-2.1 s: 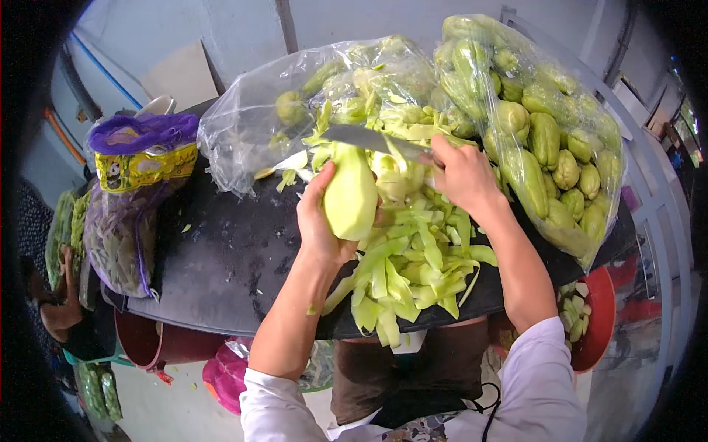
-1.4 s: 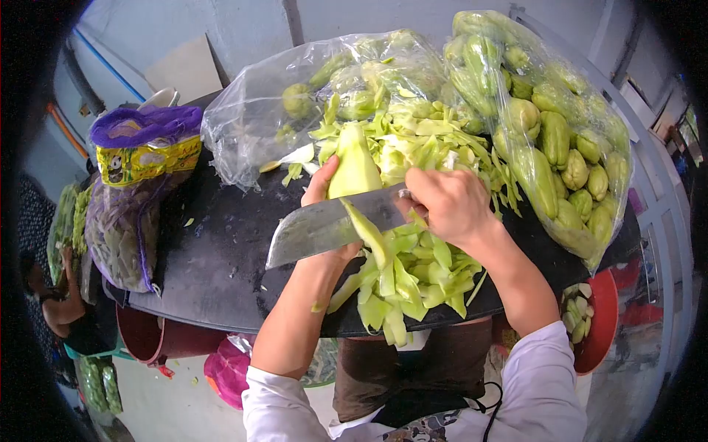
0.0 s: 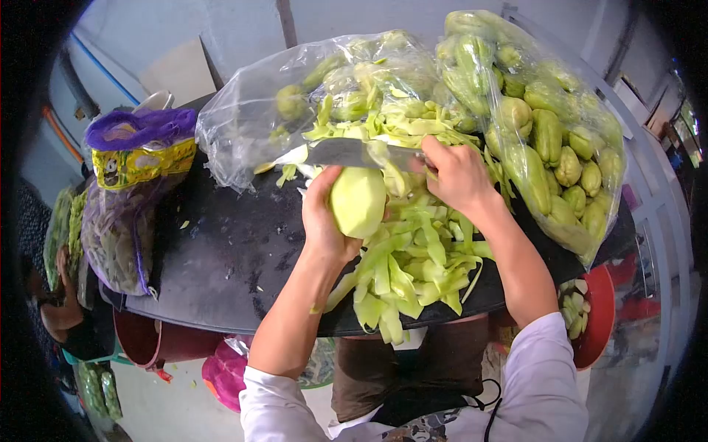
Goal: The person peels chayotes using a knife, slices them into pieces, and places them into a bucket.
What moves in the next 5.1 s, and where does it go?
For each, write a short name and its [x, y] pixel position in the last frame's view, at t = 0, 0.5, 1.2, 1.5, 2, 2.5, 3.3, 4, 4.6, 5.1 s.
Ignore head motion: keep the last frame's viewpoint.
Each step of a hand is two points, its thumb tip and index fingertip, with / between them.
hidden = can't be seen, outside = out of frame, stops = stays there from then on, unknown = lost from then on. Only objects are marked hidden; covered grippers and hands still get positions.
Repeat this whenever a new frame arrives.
large knife with red handle: [374, 156] [390, 139] [343, 197] [362, 175] [356, 170] [356, 178] [345, 206] [353, 187] [340, 209] [369, 167]
peeled pale green chayote: [357, 200] [333, 178] [333, 172] [331, 186] [351, 189] [325, 179] [328, 177] [337, 179] [344, 171] [347, 187]
left hand: [329, 165]/[362, 163] [309, 160]/[335, 150] [308, 163]/[338, 155] [299, 164]/[327, 151] [322, 170]/[360, 164] [293, 160]/[323, 151] [301, 162]/[337, 160] [306, 164]/[333, 151] [311, 162]/[348, 157] [318, 165]/[352, 161]
right hand: [418, 165]/[432, 160] [439, 159]/[443, 153] [387, 185]/[408, 180] [401, 178]/[418, 171] [410, 169]/[424, 167] [403, 178]/[417, 173] [387, 187]/[407, 184] [396, 182]/[414, 175] [389, 194]/[406, 185] [411, 172]/[421, 168]

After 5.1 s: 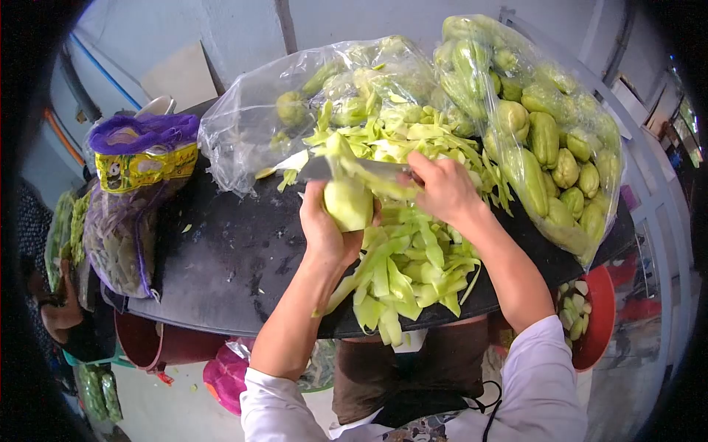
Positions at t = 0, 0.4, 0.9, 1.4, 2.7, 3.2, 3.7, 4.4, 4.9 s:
large knife with red handle: [367, 171] [379, 147] [345, 202] [341, 207] [341, 202] [354, 188] [394, 143] [340, 214] [370, 170]
peeled pale green chayote: [346, 191] [353, 195] [319, 178] [323, 183] [344, 175] [349, 188] [347, 188] [331, 180] [345, 196]
left hand: [317, 170]/[351, 166] [326, 168]/[355, 161] [289, 165]/[333, 158] [291, 171]/[333, 166] [304, 173]/[344, 168] [310, 183]/[350, 172] [318, 171]/[366, 166] [307, 172]/[348, 167] [314, 171]/[355, 162]
right hand: [409, 177]/[419, 172] [428, 169]/[429, 162] [399, 185]/[411, 183] [392, 191]/[405, 188] [398, 190]/[407, 182] [413, 187]/[414, 176] [437, 166]/[433, 154] [390, 193]/[405, 189] [420, 173]/[427, 168]

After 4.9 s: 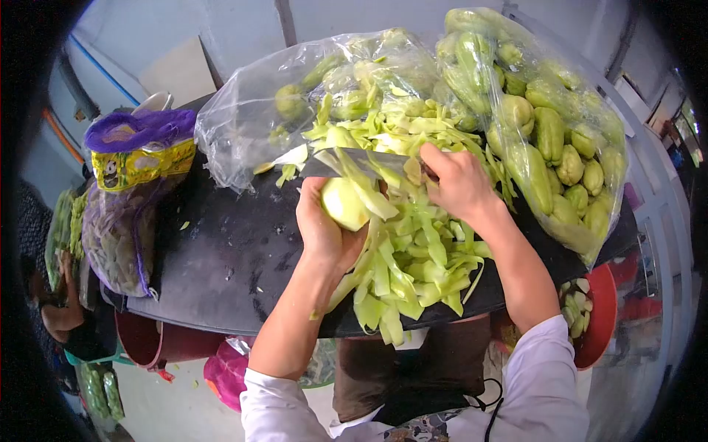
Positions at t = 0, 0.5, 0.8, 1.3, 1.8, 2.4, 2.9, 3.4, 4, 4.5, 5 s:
large knife with red handle: [371, 165] [357, 184] [357, 181] [382, 149] [394, 131] [339, 210] [344, 204] [366, 161] [341, 208] [369, 159] [393, 130]
peeled pale green chayote: [345, 192] [334, 170] [345, 179] [358, 194] [342, 176] [334, 173] [337, 169] [355, 188] [339, 168] [353, 187] [359, 185]
left hand: [313, 167]/[356, 157] [303, 165]/[337, 153] [314, 174]/[348, 158] [332, 169]/[368, 161] [318, 163]/[357, 148] [304, 165]/[339, 154] [307, 165]/[342, 149] [324, 168]/[362, 159] [307, 159]/[351, 151] [321, 167]/[359, 151] [334, 163]/[374, 158]
right hand: [423, 169]/[430, 164] [407, 180]/[422, 173] [414, 181]/[422, 172] [434, 167]/[438, 154] [446, 160]/[445, 149] [393, 189]/[407, 181] [402, 187]/[413, 176] [424, 174]/[424, 163] [400, 188]/[415, 181] [431, 170]/[436, 158] [441, 156]/[442, 145]

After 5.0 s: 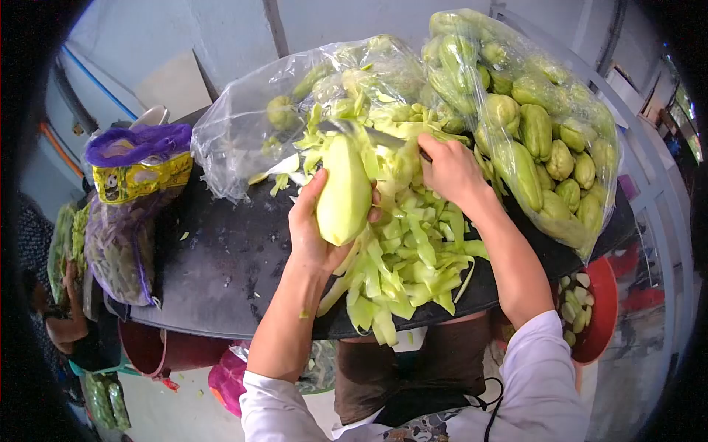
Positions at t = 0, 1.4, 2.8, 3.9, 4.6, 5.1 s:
large knife with red handle: [378, 136] [348, 179] [338, 207] [354, 175] [397, 137] [348, 154]
peeled pale green chayote: [343, 191] [321, 188] [305, 177] [316, 190] [319, 175] [332, 182]
left hand: [318, 171]/[356, 164] [292, 171]/[325, 153] [279, 165]/[315, 150] [284, 170]/[317, 157] [344, 184]/[315, 151] [350, 202]/[330, 165]
right hand: [427, 159]/[426, 148] [403, 178]/[408, 168] [397, 183]/[405, 181] [411, 176]/[415, 167] [427, 159]/[427, 150] [400, 180]/[395, 163]

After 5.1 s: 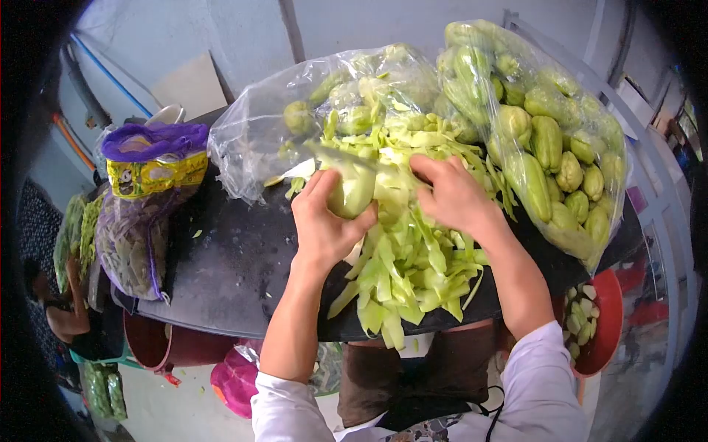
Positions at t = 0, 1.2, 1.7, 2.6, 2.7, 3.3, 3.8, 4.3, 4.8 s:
large knife with red handle: [365, 161] [408, 130] [405, 111] [421, 134] [433, 142] [437, 121] [440, 113] [434, 120] [446, 115]
peeled pale green chayote: [350, 188] [306, 186] [280, 178] [308, 211] [308, 211] [311, 201] [309, 167] [384, 146] [422, 153]
left hand: [365, 207]/[348, 171] [285, 164]/[321, 161] [255, 174]/[302, 148] [394, 199]/[428, 149] [404, 193]/[442, 146] [318, 217]/[298, 180] [288, 156]/[309, 148] [373, 167]/[362, 137] [395, 202]/[365, 137]
right hand: [414, 188]/[410, 171] [442, 174]/[461, 163] [443, 161]/[458, 155] [451, 172]/[467, 163] [453, 174]/[468, 165] [464, 157]/[475, 151] [459, 160]/[454, 143] [422, 187]/[446, 168] [418, 203]/[449, 166]

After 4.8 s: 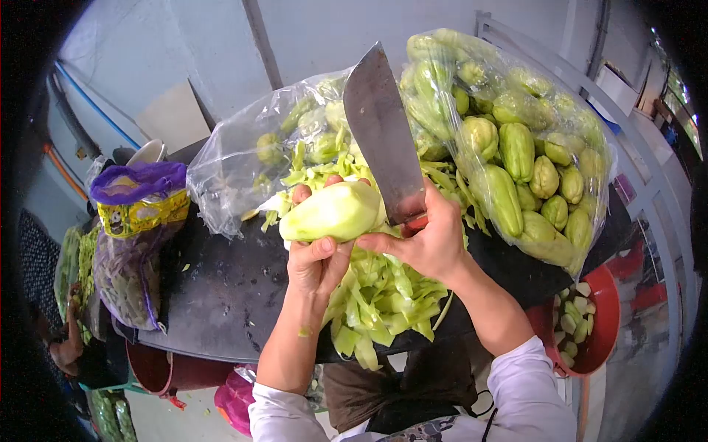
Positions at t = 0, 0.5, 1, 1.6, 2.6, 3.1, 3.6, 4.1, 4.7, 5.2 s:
large knife with red handle: [387, 149] [380, 149] [365, 156] [349, 163] [309, 198] [315, 198] [385, 161] [396, 160] [416, 141] [320, 217]
peeled pale green chayote: [334, 213] [334, 217] [336, 223] [335, 220] [321, 206] [328, 197] [319, 200] [328, 216] [286, 209] [233, 227]
left hand: [336, 246]/[311, 181] [342, 245]/[312, 190] [338, 243]/[338, 193] [351, 231]/[342, 194] [306, 220]/[333, 189] [262, 223]/[328, 179] [319, 199]/[330, 175] [285, 201]/[328, 179] [269, 211]/[299, 181] [217, 216]/[244, 187]
right hand: [361, 242]/[396, 200] [358, 245]/[394, 203] [363, 248]/[396, 205] [356, 242]/[396, 218] [340, 244]/[362, 229] [333, 245]/[372, 245] [361, 213]/[381, 200] [356, 230]/[383, 188] [406, 175]/[413, 176] [348, 249]/[363, 246]

